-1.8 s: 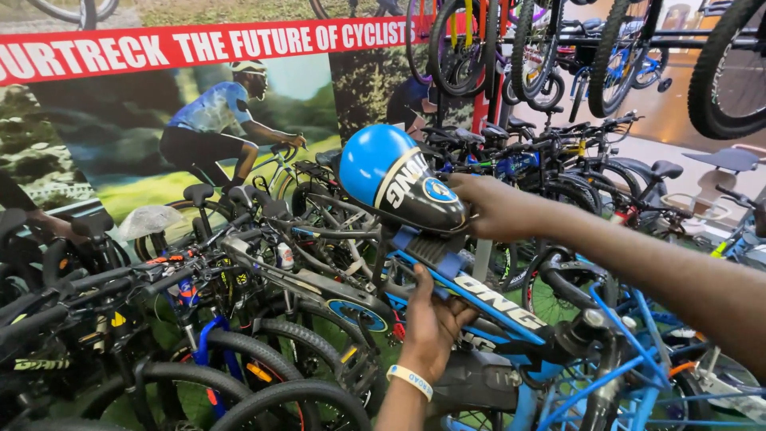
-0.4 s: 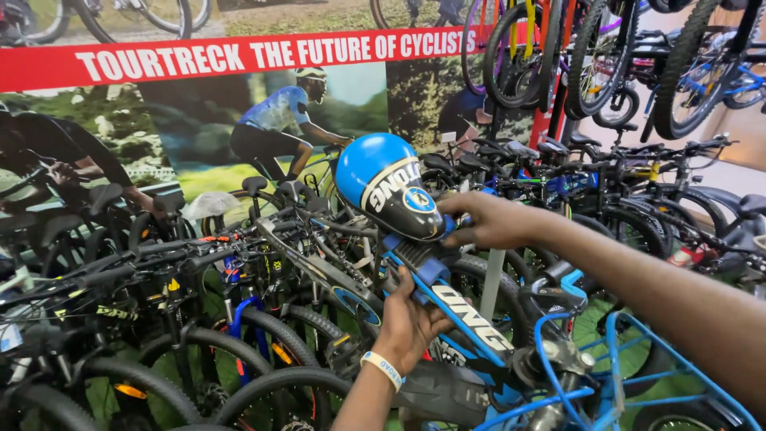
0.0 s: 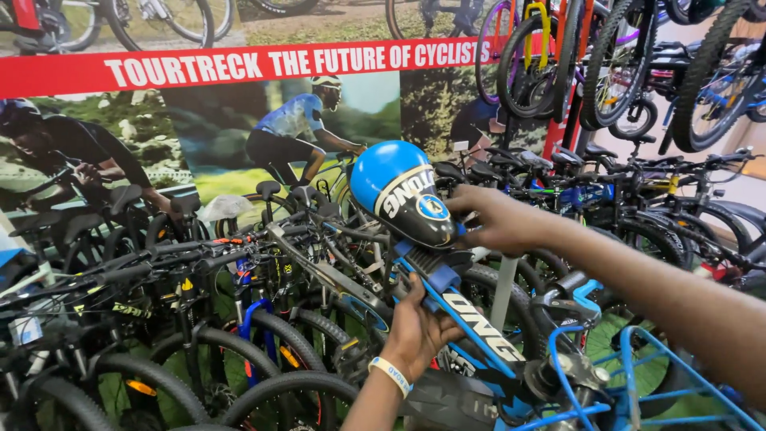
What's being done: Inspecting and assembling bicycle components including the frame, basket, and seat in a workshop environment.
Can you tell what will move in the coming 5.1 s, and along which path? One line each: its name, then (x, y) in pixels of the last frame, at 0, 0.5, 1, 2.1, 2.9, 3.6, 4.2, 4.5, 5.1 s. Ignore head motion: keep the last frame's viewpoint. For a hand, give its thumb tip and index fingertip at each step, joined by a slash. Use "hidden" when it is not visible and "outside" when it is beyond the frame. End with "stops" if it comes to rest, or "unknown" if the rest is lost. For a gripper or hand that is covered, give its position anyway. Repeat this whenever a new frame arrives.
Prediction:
repair stand clamp handle: (462, 223) (459, 230) (456, 218) (443, 219) (451, 219) (451, 220) (449, 212) (454, 218) (459, 217)
right hand: (456, 245)/(430, 213) (458, 248)/(434, 227) (454, 241)/(441, 213) (450, 246)/(428, 232) (450, 246)/(434, 234) (459, 236)/(443, 228) (470, 225)/(457, 225) (472, 232)/(467, 232) (459, 240)/(442, 203)

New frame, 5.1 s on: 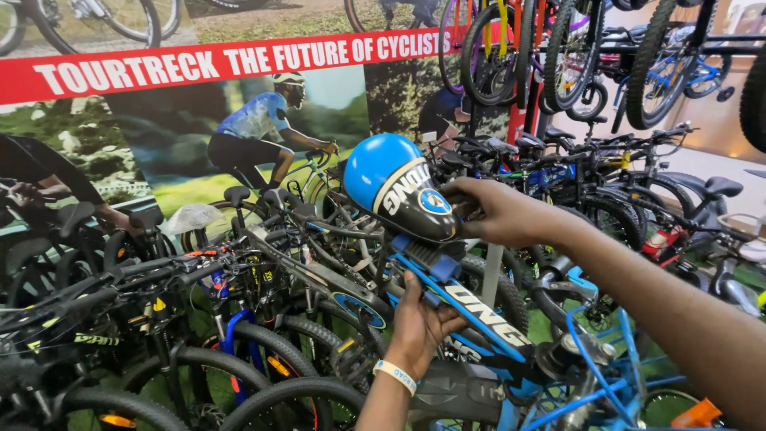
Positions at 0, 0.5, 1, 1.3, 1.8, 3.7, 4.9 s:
blue and black children's bicycle: (476, 328) (478, 332) (478, 331) (479, 330) (474, 329) (471, 333) (446, 312)
left hand: (410, 270)/(444, 270) (411, 273)/(442, 283) (410, 276)/(430, 287) (411, 275)/(427, 281) (411, 274)/(413, 281) (401, 234)/(382, 238) (404, 255)/(371, 245)
right hand: (456, 232)/(435, 196) (460, 225)/(454, 212) (449, 233)/(426, 216) (457, 231)/(441, 219) (459, 261)/(455, 214) (456, 380)/(466, 369) (495, 321)/(494, 336)

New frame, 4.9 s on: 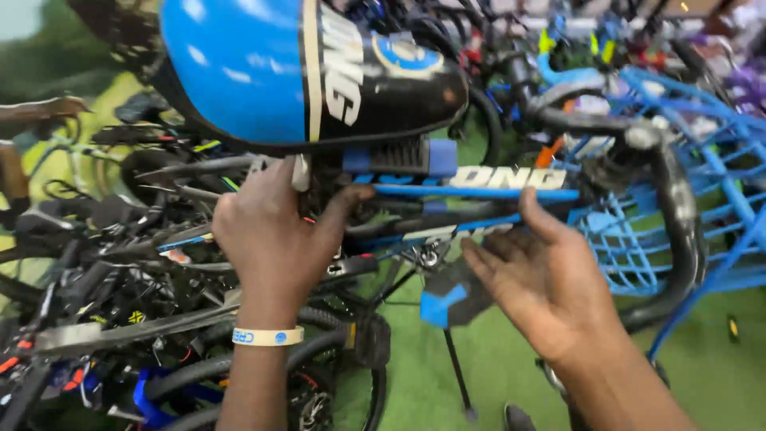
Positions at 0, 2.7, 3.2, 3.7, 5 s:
blue and black children's bicycle: (461, 215) hidden outside outside (573, 425)

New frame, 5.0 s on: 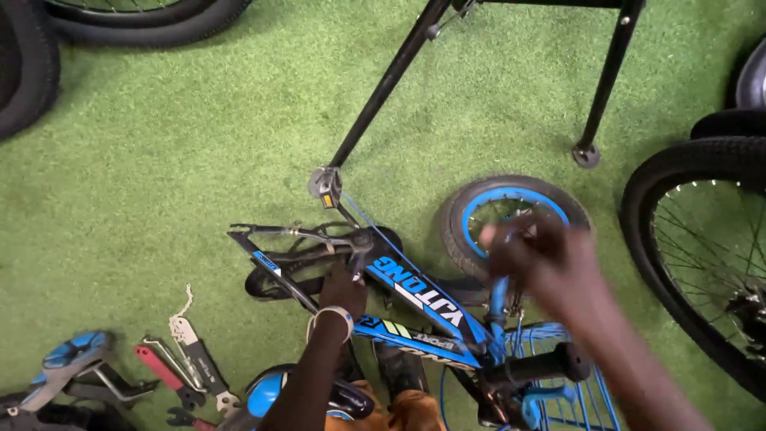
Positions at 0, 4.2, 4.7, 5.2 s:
blue and black children's bicycle: (419, 317) (416, 291) (416, 259) (425, 262)
right hand: (485, 252)/(488, 256) (508, 313)/(518, 306) (509, 272)/(518, 272) (520, 291)/(517, 283)

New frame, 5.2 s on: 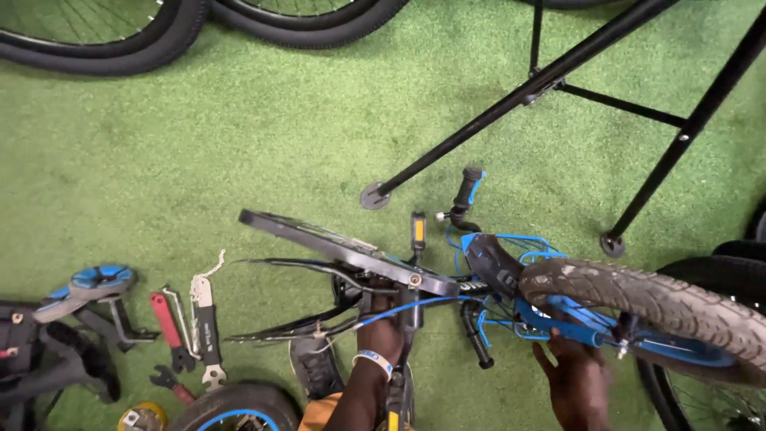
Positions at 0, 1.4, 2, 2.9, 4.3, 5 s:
blue and black children's bicycle: (464, 293) (427, 296) (427, 296) (427, 296) (427, 296) (442, 304)
small loose wheel with blue rim: (237, 419) (237, 419) outside outside outside hidden
clear-handled screwdriver: hidden hidden hidden (196, 388) outside (409, 338)
left hand: (403, 303)/(384, 278) (285, 423)/(279, 410) outside outside outside (372, 350)/(374, 340)
right hand: (546, 346)/(543, 338) outside outside (183, 398)/(195, 386) outside (391, 339)/(408, 334)

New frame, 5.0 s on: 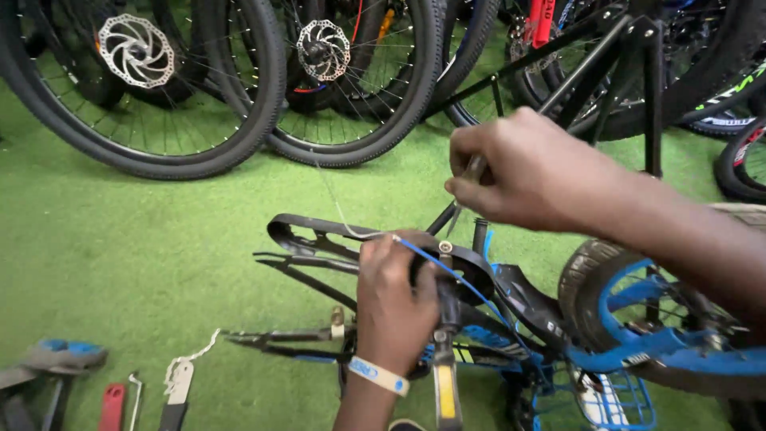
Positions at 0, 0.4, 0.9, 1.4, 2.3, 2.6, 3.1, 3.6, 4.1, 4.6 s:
clear-handled screwdriver: (467, 186) (476, 189) (470, 199) (471, 206) (462, 225) (460, 230) (464, 237) (461, 237) (479, 216) (470, 236)
left hand: (423, 263)/(424, 249) (440, 246)/(435, 226) (443, 253)/(434, 233) (447, 258)/(439, 244) (449, 263)/(447, 250) (446, 264)/(443, 245) (449, 265)/(449, 244) (450, 267)/(451, 250) stops
right hand: (449, 187)/(465, 190) (455, 192)/(477, 186) (450, 203)/(474, 198) (449, 210)/(480, 204) (461, 226)/(479, 222) (445, 237)/(480, 203) (469, 236)/(496, 217) (470, 238)/(459, 233) (468, 249)/(474, 201) (474, 238)/(495, 221)

